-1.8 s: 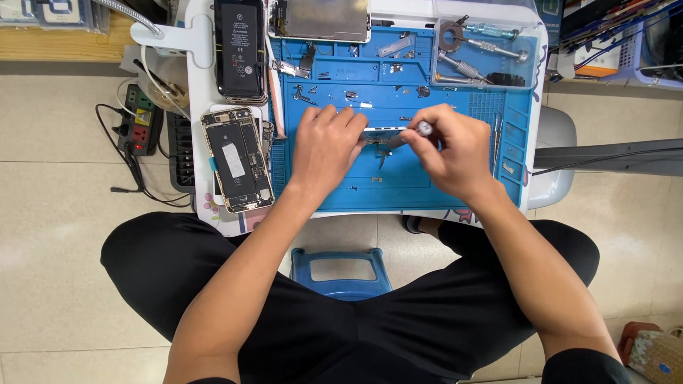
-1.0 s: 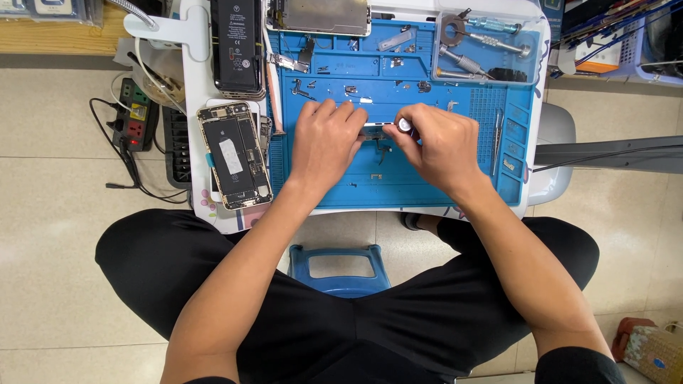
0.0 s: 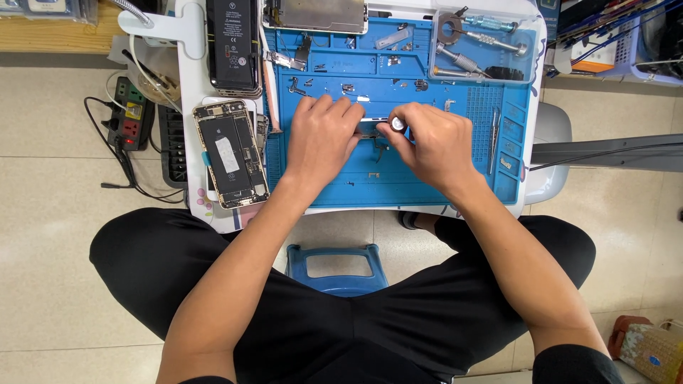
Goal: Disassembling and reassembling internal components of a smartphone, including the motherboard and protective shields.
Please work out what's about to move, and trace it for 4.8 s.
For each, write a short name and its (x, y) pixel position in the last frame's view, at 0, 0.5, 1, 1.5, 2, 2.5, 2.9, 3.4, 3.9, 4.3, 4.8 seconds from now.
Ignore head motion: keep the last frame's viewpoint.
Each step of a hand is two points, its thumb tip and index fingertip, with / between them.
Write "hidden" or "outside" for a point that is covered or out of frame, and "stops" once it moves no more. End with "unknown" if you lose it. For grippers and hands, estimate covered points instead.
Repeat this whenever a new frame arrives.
silver precision screwdriver: (396, 125) (396, 123) (380, 124) (382, 127) (380, 127) (383, 128) (380, 127) (380, 126) (381, 127) (385, 127) (393, 127)
right hand: (383, 123)/(393, 121) (385, 117)/(390, 115) (387, 113)/(385, 113) (391, 120)/(382, 111) (387, 122)/(385, 114) (390, 124)/(387, 117) (388, 124)/(386, 118) (391, 118)/(384, 117) (389, 122)/(385, 118) (391, 119)/(388, 117) (399, 116)/(396, 116)

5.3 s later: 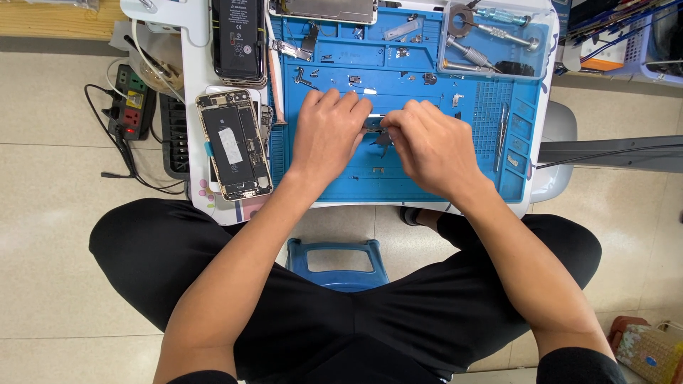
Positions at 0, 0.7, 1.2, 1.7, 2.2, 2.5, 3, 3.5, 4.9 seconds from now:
silver precision screwdriver: (386, 133) (442, 98) (514, 35) (495, 45) (490, 51) stops
curved metal tweezers: (502, 137) (502, 137) (502, 137) (502, 137) (502, 137) (502, 137) (508, 138) (442, 182) (393, 173)
right hand: (393, 124)/(388, 125) (463, 79)/(451, 79) (528, 39)/(529, 31) (502, 52)/(507, 44) (528, 64)/(529, 70) (500, 137)/(507, 143) (503, 140)/(504, 130) (437, 177)/(427, 159) (380, 174)/(383, 172)

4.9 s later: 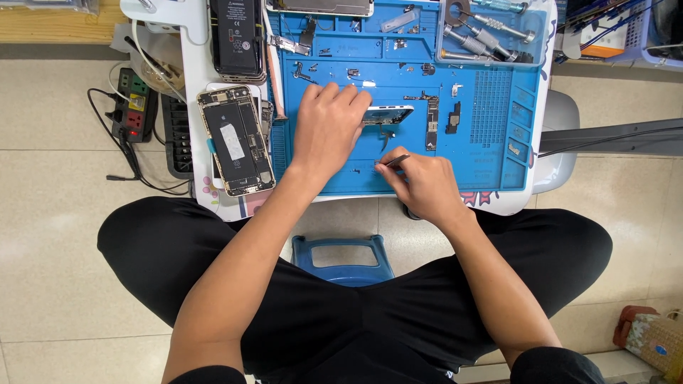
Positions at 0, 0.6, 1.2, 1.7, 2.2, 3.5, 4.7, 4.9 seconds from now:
curved metal tweezers: (394, 161) (394, 161) (394, 160) (392, 161) (394, 159) (543, 100) (556, 119) (536, 133)
right hand: (382, 165)/(384, 164) (382, 165)/(383, 165) (383, 165)/(384, 165) (382, 166)/(383, 166) (383, 165)/(384, 166) (513, 93)/(504, 98) (517, 107)/(517, 102) (503, 127)/(504, 118)

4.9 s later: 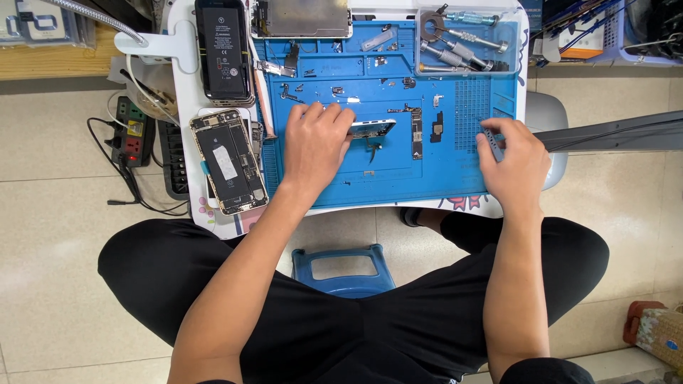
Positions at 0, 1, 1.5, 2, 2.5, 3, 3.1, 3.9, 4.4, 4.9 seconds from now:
silver precision screwdriver: (461, 51) (461, 51) (463, 53) (466, 41) (409, 112) (380, 118) (378, 119) stops
curved metal tweezers: (492, 143) (457, 154) stops
right hand: (482, 133)/(483, 125) (489, 116)/(485, 113) (476, 56)/(479, 50) (478, 45)/(489, 39) (421, 99)/(419, 106) (370, 114)/(376, 115) (368, 116)/(374, 117) stops

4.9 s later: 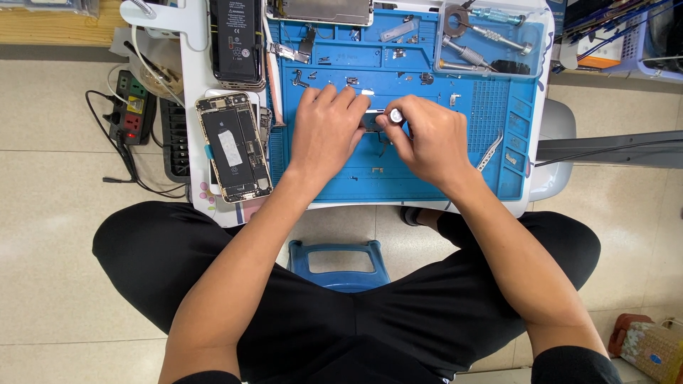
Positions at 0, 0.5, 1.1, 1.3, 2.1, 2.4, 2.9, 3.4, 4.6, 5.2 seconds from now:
silver precision screwdriver: (393, 117) (369, 120) (369, 119) (372, 119) (373, 120) (375, 120) (374, 117) (376, 119) stops
right hand: (384, 113)/(388, 114) (377, 108)/(376, 110) (376, 111)/(375, 100) (380, 108)/(374, 99) (380, 111)/(374, 103) (384, 112)/(378, 106) (380, 114)/(378, 107) (386, 113)/(378, 109) (394, 120)/(386, 113) (391, 119)/(385, 115)

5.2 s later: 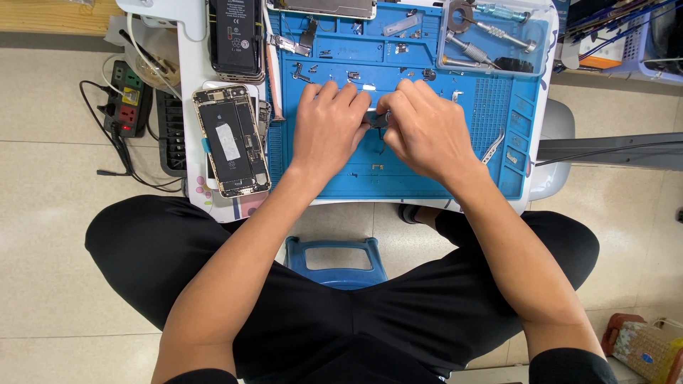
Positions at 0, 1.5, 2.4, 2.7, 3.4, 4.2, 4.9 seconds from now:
silver precision screwdriver: (380, 119) (376, 117) (407, 115) (510, 30) (492, 41) stops
curved metal tweezers: (492, 149) (492, 149) (492, 149) (492, 149) (492, 149) (486, 176) (462, 146)
right hand: (393, 116)/(386, 112) (386, 112)/(382, 105) (426, 92)/(412, 91) (529, 34)/(522, 22) (499, 51)/(501, 41) (488, 159)/(490, 148) (425, 134)/(415, 124)

